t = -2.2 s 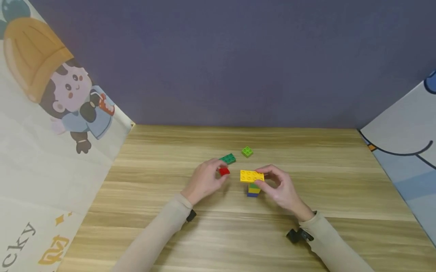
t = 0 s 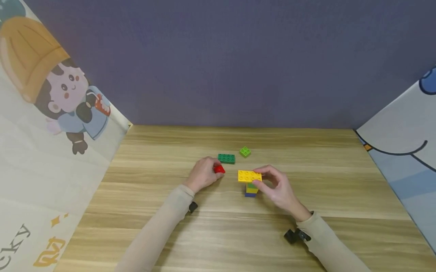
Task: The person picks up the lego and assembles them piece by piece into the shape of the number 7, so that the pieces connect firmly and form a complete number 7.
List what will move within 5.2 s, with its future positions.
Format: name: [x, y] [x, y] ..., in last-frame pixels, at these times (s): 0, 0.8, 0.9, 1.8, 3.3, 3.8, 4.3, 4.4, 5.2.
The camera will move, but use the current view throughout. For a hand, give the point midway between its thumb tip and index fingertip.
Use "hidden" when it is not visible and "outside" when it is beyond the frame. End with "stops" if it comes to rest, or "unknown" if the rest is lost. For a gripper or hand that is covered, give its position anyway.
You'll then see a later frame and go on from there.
small red lego brick: [219, 169] [218, 170] [216, 170] [220, 171] [233, 175] stops
left hand: [224, 171] [223, 171] [222, 172] [225, 172] [238, 176] [241, 178] stops

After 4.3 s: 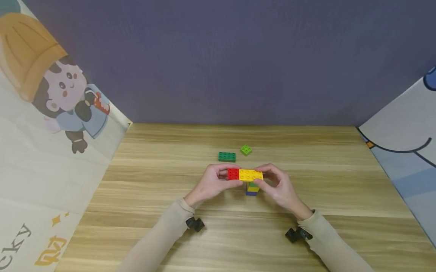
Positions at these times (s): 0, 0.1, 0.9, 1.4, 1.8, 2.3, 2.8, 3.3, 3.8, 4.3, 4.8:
right hand: [257, 178] [257, 178] [262, 169] [255, 160] [250, 157] [241, 156] [236, 156] stops

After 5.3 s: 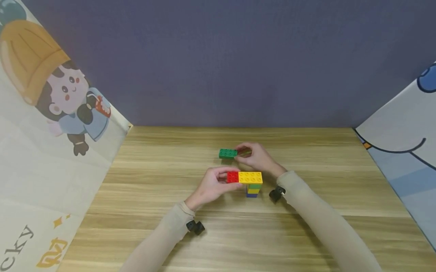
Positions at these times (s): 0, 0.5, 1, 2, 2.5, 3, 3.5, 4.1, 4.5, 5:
long dark green lego brick: [228, 153] [230, 153] [233, 153] [239, 162] [240, 171] [240, 174] [240, 174] [240, 174] [240, 175] [243, 172]
left hand: [243, 180] [243, 180] [243, 180] [244, 179] [244, 179] [243, 180] [244, 180] [239, 171] [241, 173] [244, 168]
right hand: [237, 155] [239, 154] [241, 153] [249, 163] [252, 173] [251, 178] [247, 180] [247, 181] [247, 181] [249, 178]

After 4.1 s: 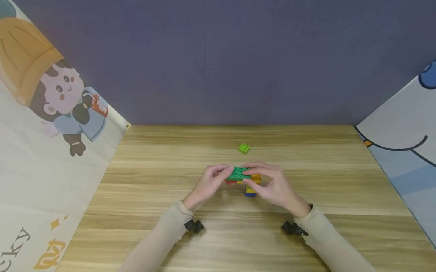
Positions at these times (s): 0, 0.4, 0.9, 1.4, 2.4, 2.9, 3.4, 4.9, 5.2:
left hand: [237, 171] [239, 172] [242, 168] [240, 172] [251, 176] stops
right hand: [245, 181] [245, 181] [247, 178] [246, 176] [256, 179] [257, 176] [256, 178] [249, 146] [247, 147]

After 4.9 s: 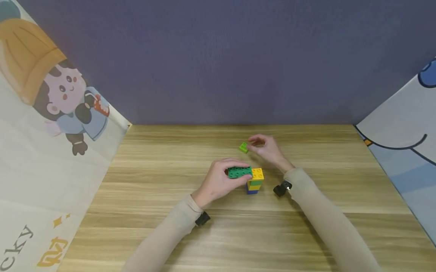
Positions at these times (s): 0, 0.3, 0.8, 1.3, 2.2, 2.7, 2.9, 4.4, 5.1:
right hand: [250, 144] [248, 145] [247, 147] [248, 148] [249, 147] [249, 146] [249, 145] [252, 150] [255, 154]

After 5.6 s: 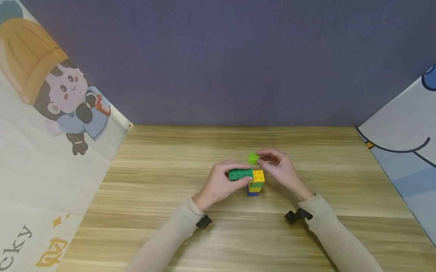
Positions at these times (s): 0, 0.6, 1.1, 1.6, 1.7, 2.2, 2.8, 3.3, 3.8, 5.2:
small lime green lego brick: [253, 159] [256, 163] [257, 166] [258, 172] stops
left hand: [254, 175] [253, 175] [253, 176] [253, 176] [253, 176] [253, 176] [253, 176] [254, 176] [248, 176] [243, 178]
right hand: [260, 159] [263, 162] [265, 165] [265, 172] [264, 174] [263, 173] [262, 175] [263, 175] [263, 176] [268, 181]

